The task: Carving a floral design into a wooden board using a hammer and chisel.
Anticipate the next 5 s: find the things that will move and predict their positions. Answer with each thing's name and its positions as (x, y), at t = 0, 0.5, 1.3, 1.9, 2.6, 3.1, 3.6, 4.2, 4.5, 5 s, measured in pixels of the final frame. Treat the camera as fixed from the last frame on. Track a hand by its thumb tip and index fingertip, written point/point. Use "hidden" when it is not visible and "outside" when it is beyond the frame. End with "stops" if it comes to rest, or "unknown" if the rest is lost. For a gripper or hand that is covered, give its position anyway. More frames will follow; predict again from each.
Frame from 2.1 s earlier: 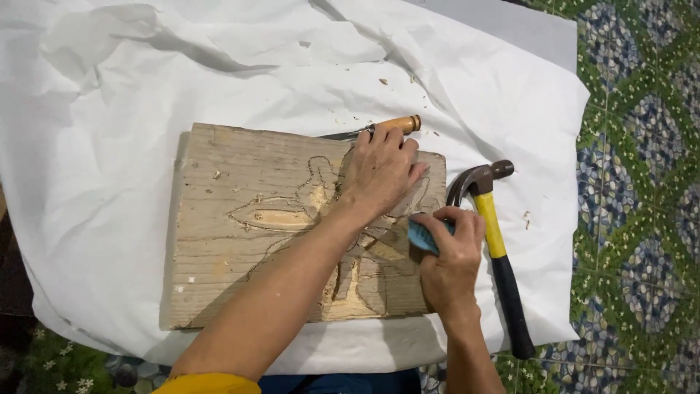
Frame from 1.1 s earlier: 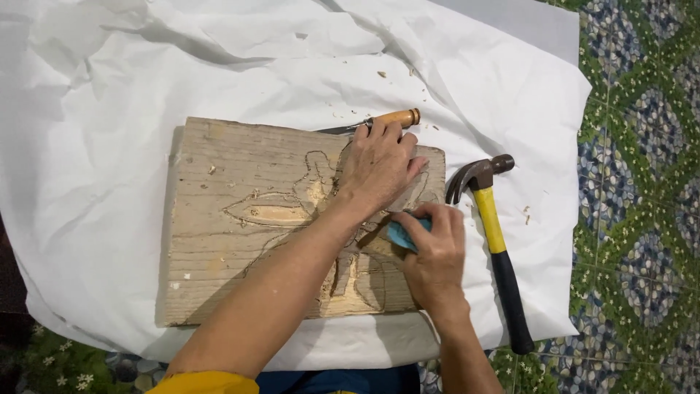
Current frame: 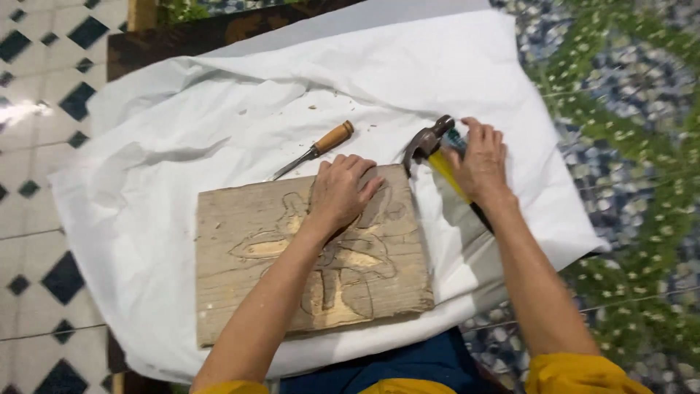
claw hammer with yellow and black handle: (451, 177) (465, 199) (520, 243) (537, 260) (533, 251) (594, 290) (543, 272) (561, 273) (551, 267) (564, 267)
wooden-handled chisel: (315, 151) (322, 145) (360, 136) (447, 234) (435, 228) (436, 232) (440, 234) (441, 234) (445, 234) (452, 236)
blue piece of sandpaper: (455, 141) (462, 168) stops
left hand: (379, 179)/(374, 166) (339, 148)/(351, 125) (375, 144)/(367, 112) (486, 241)/(486, 219) (476, 230)/(475, 210) (474, 234)/(471, 226) (475, 230)/(474, 226) (480, 234)/(474, 230) (486, 236)/(483, 230) (495, 229)/(487, 236)
right hand: (448, 153)/(462, 121) (458, 206)/(471, 188) (491, 250)/(483, 233) (535, 261)/(525, 254) (541, 255)/(530, 251) (601, 290)/(584, 277) (563, 284)/(543, 267) (580, 276)/(559, 266) (568, 275)/(553, 261) (580, 270)/(568, 256)

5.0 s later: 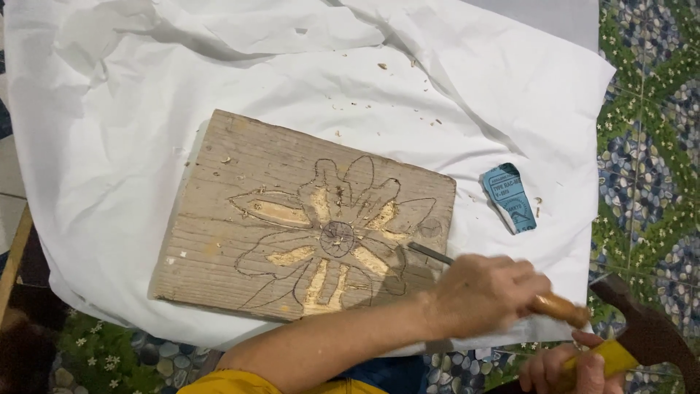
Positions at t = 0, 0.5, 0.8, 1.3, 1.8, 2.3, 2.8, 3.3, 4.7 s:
claw hammer with yellow and black handle: (602, 361) (602, 359) (606, 361) (613, 372) (604, 376) (606, 392) (581, 384) (569, 378) (583, 382)
wooden-handled chisel: (501, 285) (498, 280) (497, 281) (496, 281) (494, 282) (488, 281) (483, 283) (477, 277) (488, 276)
left hand: (544, 292)/(529, 294) (537, 296)/(530, 290) (534, 302)/(531, 288) (534, 301)/(529, 290) (530, 291)/(521, 295) (514, 296)/(516, 292) (514, 289)/(506, 291) (502, 281)/(497, 286) (523, 285)/(520, 289)
right hand: (590, 353)/(581, 334) (596, 349)/(582, 329) (599, 353)/(586, 334) (605, 364)/(593, 341) (556, 370)/(546, 348) (583, 376)/(589, 322) (580, 386)/(553, 358) (567, 379)/(543, 357) (557, 367)/(554, 356)

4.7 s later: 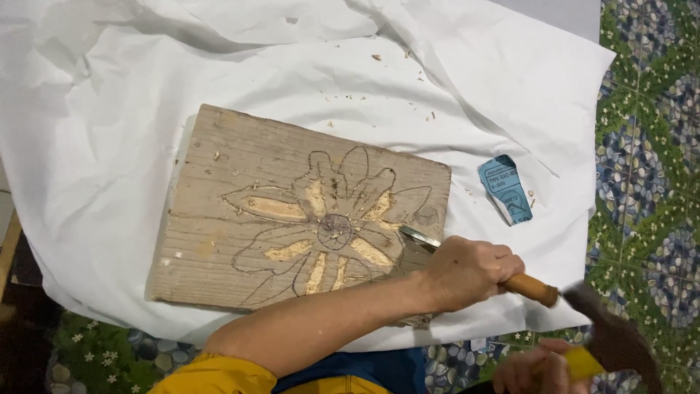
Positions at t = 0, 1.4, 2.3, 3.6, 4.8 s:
claw hammer with yellow and black handle: (575, 366) (545, 344) (561, 361) (555, 351) (554, 329)
wooden-handled chisel: (481, 266) (468, 260) (474, 264) (466, 259) (410, 139)
left hand: (515, 273)/(513, 277) (494, 266)/(487, 270) (497, 273)/(494, 275) (493, 259)/(486, 269) (445, 125)/(435, 114)
right hand: (551, 352)/(547, 342) (534, 339)/(520, 326) (552, 351)/(535, 339) (541, 343)/(535, 329) (541, 323)/(527, 308)

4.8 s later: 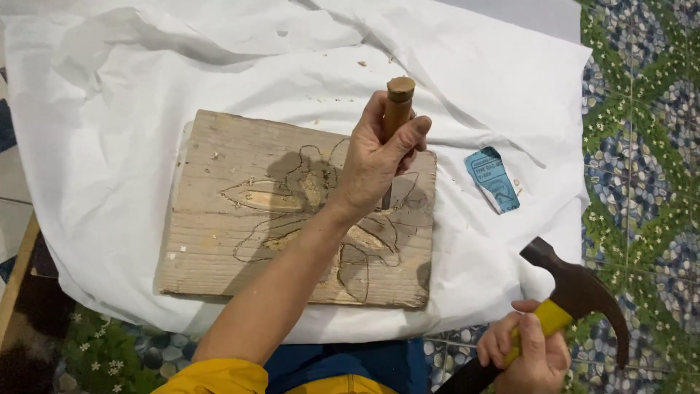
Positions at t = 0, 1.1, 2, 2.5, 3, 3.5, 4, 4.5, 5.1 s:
claw hammer with yellow and black handle: (542, 322) (515, 300) (519, 299) (518, 300) (516, 298) (517, 298) (523, 299) (596, 329) (569, 334)
wooden-handled chisel: (394, 140) (383, 149) (408, 168) (403, 171) (399, 173) (399, 176) (432, 206) (462, 216) (460, 227)
left hand: (423, 125)/(415, 117) (410, 138)/(411, 136) (440, 170)/(432, 138) (431, 169)/(429, 143) (428, 175)/(423, 143) (433, 177)/(423, 147) (475, 220)/(470, 208) (487, 231)/(487, 207) (487, 242)/(486, 226)
right hand: (530, 316)/(517, 303) (505, 291)/(492, 279) (506, 290)/(494, 279) (508, 291)/(497, 281) (506, 292)/(492, 280) (506, 291)/(492, 279) (509, 292)/(501, 276) (580, 310)/(574, 298) (551, 329)/(548, 310)

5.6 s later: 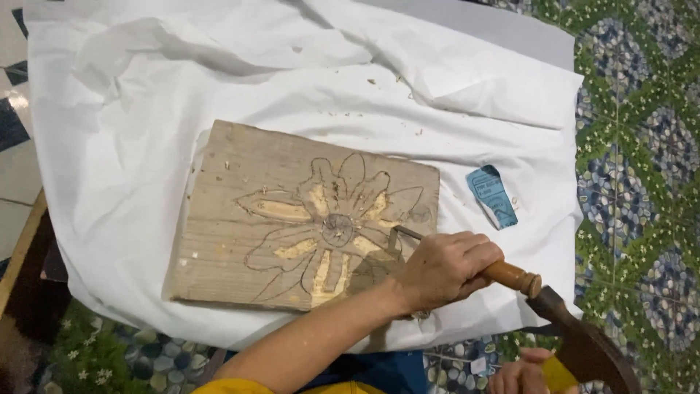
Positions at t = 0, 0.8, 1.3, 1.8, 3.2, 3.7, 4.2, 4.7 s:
claw hammer with yellow and black handle: (553, 375) (557, 380) (546, 379) (539, 378) (550, 382) (549, 357) (538, 346) (546, 352)
wooden-handled chisel: (472, 260) (464, 265) (463, 267) (458, 267) (466, 257) (464, 253) (458, 249) (464, 261)
left hand: (494, 273)/(492, 261) (495, 276)/(485, 272) (495, 283)/(484, 276) (489, 277)/(479, 277) (501, 271)/(492, 263) (496, 262)/(486, 262) (483, 249)/(477, 252) (487, 262)/(479, 270)

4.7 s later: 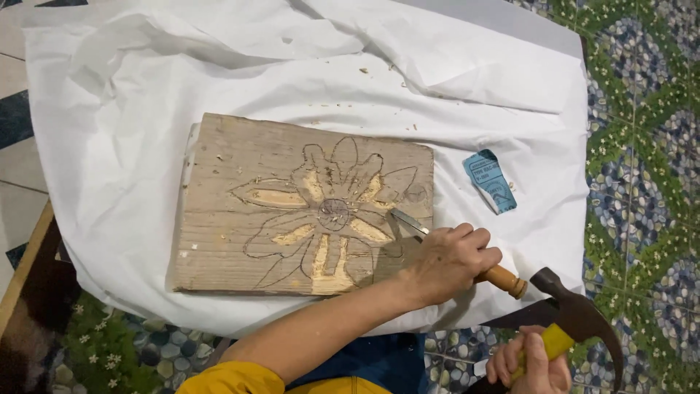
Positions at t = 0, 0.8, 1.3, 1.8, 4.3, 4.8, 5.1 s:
claw hammer with yellow and black handle: (548, 345) (536, 322) (531, 319) (526, 318) hidden hidden hidden
wooden-handled chisel: (462, 253) (438, 179) (421, 170) (420, 172) (454, 249) (456, 256) (457, 247)
left hand: (485, 254)/(477, 261) (480, 189)/(495, 171) (457, 180)/(441, 187) (454, 183)/(433, 191) (500, 270)/(468, 261) (504, 286)/(471, 278) (505, 273)/(475, 268)
right hand: (536, 336)/(526, 327) (524, 313)/(511, 303) (518, 311)/(506, 301) (512, 311)/(503, 301) unknown

